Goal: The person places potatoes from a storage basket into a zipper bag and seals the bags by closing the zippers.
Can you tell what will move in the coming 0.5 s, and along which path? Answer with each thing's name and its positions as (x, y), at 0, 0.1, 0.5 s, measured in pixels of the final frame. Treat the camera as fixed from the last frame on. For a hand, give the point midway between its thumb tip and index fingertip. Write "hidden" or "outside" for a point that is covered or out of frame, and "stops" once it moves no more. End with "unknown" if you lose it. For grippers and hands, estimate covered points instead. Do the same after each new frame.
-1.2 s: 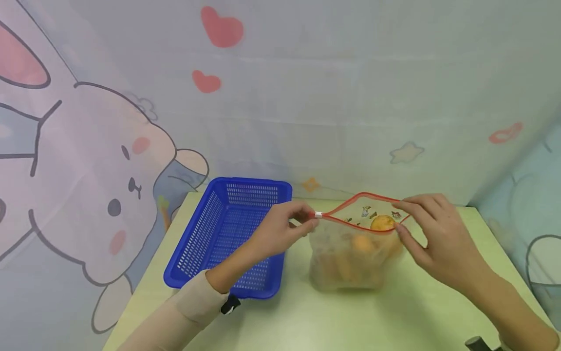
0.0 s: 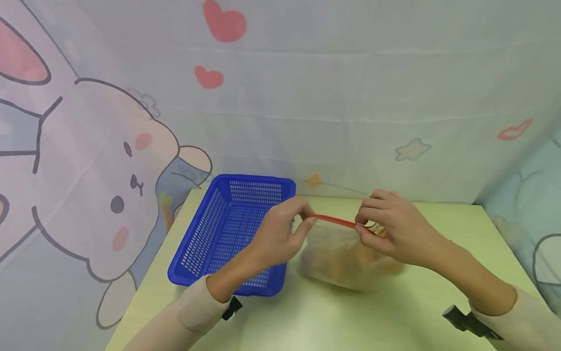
left hand: (310, 216) (303, 211) (292, 204)
right hand: (355, 226) (367, 228) (425, 241)

